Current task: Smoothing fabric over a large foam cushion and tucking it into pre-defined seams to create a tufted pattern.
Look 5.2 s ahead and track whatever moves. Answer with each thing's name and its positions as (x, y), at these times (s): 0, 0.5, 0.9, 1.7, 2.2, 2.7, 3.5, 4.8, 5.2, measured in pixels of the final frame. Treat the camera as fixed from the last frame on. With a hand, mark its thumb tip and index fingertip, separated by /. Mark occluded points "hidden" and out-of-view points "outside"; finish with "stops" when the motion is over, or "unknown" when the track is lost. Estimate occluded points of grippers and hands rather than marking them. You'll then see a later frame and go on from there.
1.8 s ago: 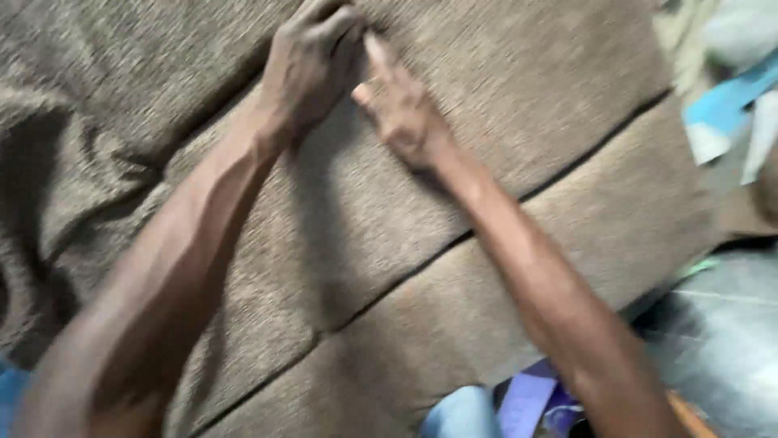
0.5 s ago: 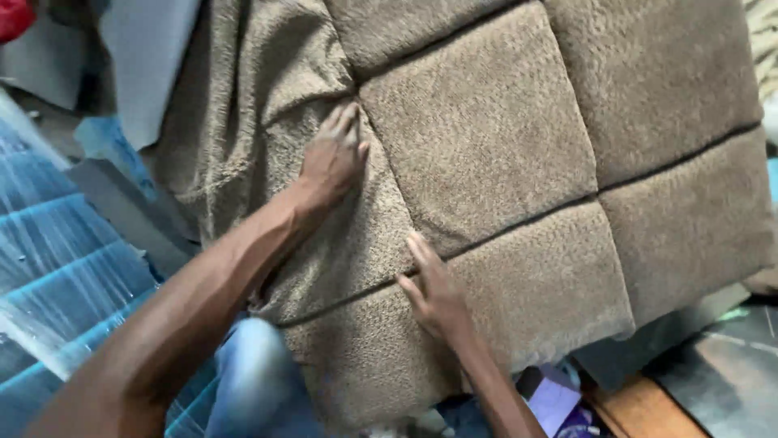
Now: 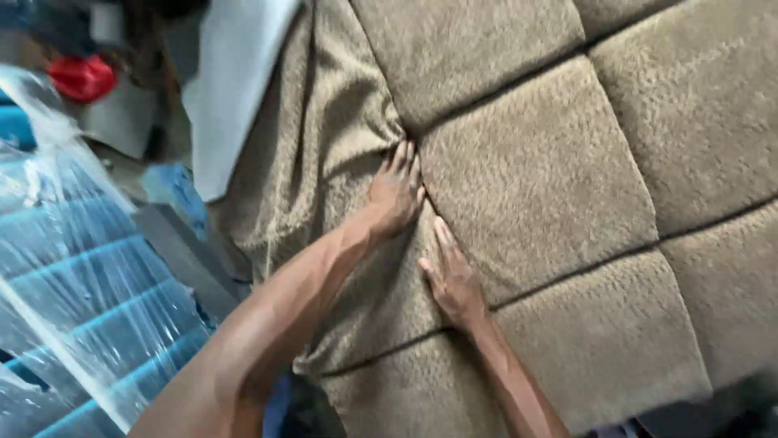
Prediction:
brown textured upholstery fabric: (511, 183) (456, 220) (396, 242) (424, 250) (435, 263) (390, 219) (417, 239) (368, 212) (373, 217)
left hand: (424, 193)/(417, 160) (369, 233)/(369, 193) (229, 248)/(209, 228) (214, 225)/(201, 225) (291, 356)/(287, 347) (272, 164)/(268, 143) (372, 185)/(348, 163) (297, 211)/(278, 182) (293, 207)/(282, 189)
right hand: (421, 264)/(437, 225) (394, 305)/(435, 290) (323, 331)/(365, 311) (299, 335)/(336, 323) (354, 388)/(366, 367) (358, 235)/(390, 208) (363, 179)/(360, 162) (289, 209)/(279, 181) (290, 197)/(292, 186)

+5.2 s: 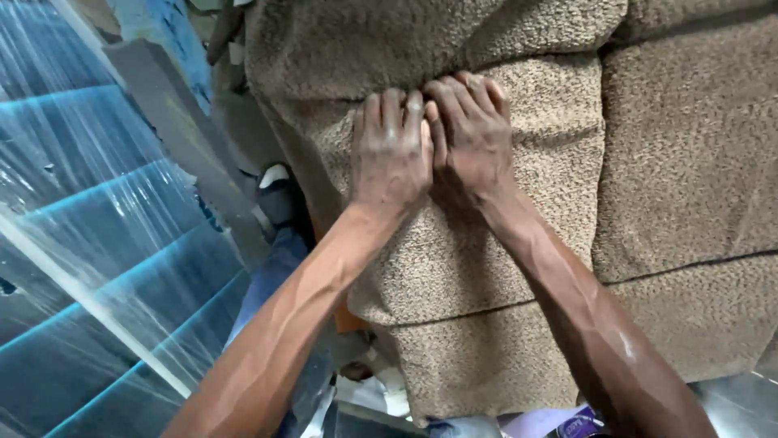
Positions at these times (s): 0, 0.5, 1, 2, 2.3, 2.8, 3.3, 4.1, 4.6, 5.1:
brown textured upholstery fabric: (559, 170) (566, 126) (531, 71) (605, 148) (602, 182) (653, 212) (679, 180) (553, 125) (622, 122) (655, 126)
left hand: (427, 123)/(417, 91) (330, 88)/(314, 75) (310, 114)/(298, 114) (296, 110)/(291, 127) (303, 93)/(263, 79) (602, 116)/(608, 78) (551, 152)/(567, 90) (319, 192)/(327, 186) (337, 57)/(309, 39) (308, 29)/(262, 0)
right hand: (426, 107)/(423, 88) (483, 77)/(488, 58) (301, 109)/(320, 111) (350, 155)/(345, 114) (373, 198)/(405, 156) (590, 178)/(616, 135) (562, 292)/(591, 254) (350, 240)/(383, 173) (332, 212)/(330, 190) (330, 318)/(325, 304)

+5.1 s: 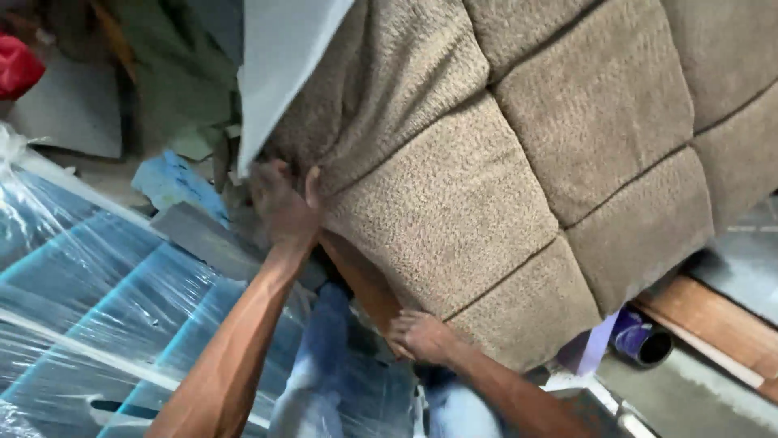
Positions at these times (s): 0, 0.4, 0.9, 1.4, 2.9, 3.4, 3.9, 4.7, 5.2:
brown textured upholstery fabric: (547, 134) (560, 157) (580, 137) (592, 156) (571, 110) (578, 77) (591, 72) (562, 69) (568, 38)
left hand: (317, 173)/(281, 167) (443, 192)/(450, 143) (451, 186)/(460, 142) (453, 190)/(462, 145) (453, 123)/(466, 103) (509, 51)/(510, 39) (527, 44)/(522, 27) (491, 26)/(474, 2) (407, 31)/outside
right hand: (401, 340)/(393, 333) (464, 185)/(501, 149) (471, 184)/(503, 150) (524, 226)/(559, 211) (484, 85)/(484, 86) (574, 26)/(573, 21) (573, 24)/(573, 20) (569, 21)/(570, 22) (460, 53)/(483, 17)

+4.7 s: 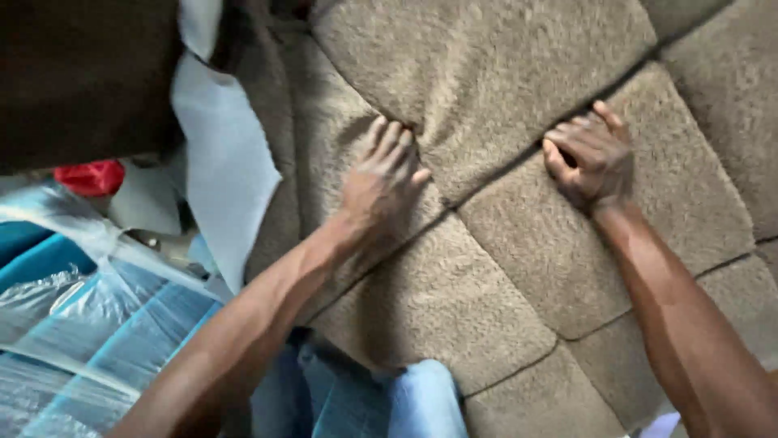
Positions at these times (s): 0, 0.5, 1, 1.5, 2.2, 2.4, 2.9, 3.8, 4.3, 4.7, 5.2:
brown textured upholstery fabric: (523, 207) (491, 218) (415, 209) (384, 209) (381, 191) (380, 186) (389, 172) (346, 135) (374, 81) (346, 92) (427, 180)
left hand: (431, 173)/(414, 145) (326, 211)/(344, 162) (244, 245)/(227, 229) (142, 260)/(123, 286) (157, 225)/(136, 233) (161, 262)/(157, 255) (111, 267)/(142, 261) (87, 246)/(56, 199) (140, 220)/(141, 216) (165, 239)/(161, 244) (302, 142)/(303, 106)
right hand: (539, 141)/(543, 139) (394, 209)/(411, 178) (372, 206)/(408, 174) (355, 205)/(410, 182) (208, 210)/(232, 172) (202, 233)/(239, 178) (189, 226)/(202, 187) (124, 196)/(130, 182) (177, 158)/(180, 144) (90, 197)/(100, 177) (189, 251)/(206, 229)

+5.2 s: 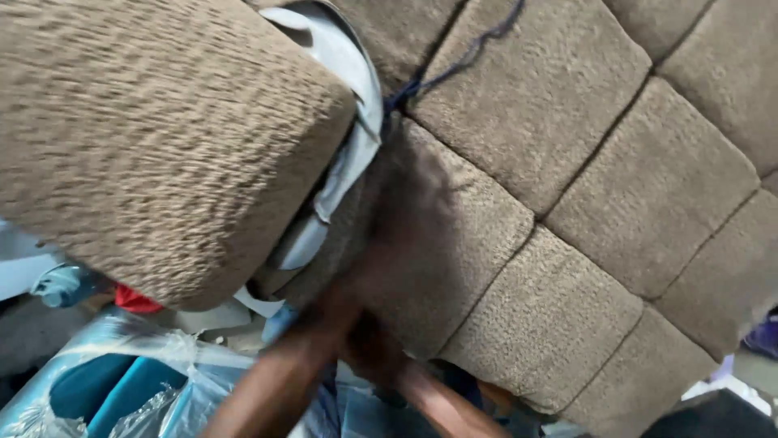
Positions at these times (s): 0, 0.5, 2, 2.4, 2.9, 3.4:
brown textured upholstery fabric: (559, 207) (566, 201) (576, 140) (579, 122) (573, 122) (592, 137)
left hand: (457, 205)/(451, 178) (461, 179)/(461, 155) (427, 127)/(428, 133) (435, 136)/(437, 123) (442, 139)/(440, 117) (433, 159)/(434, 144)
right hand: (345, 324)/(345, 303) (453, 196)/(461, 161) (435, 139)/(453, 112) (455, 122)/(466, 121) (453, 148)/(453, 144) (465, 183)/(462, 153)

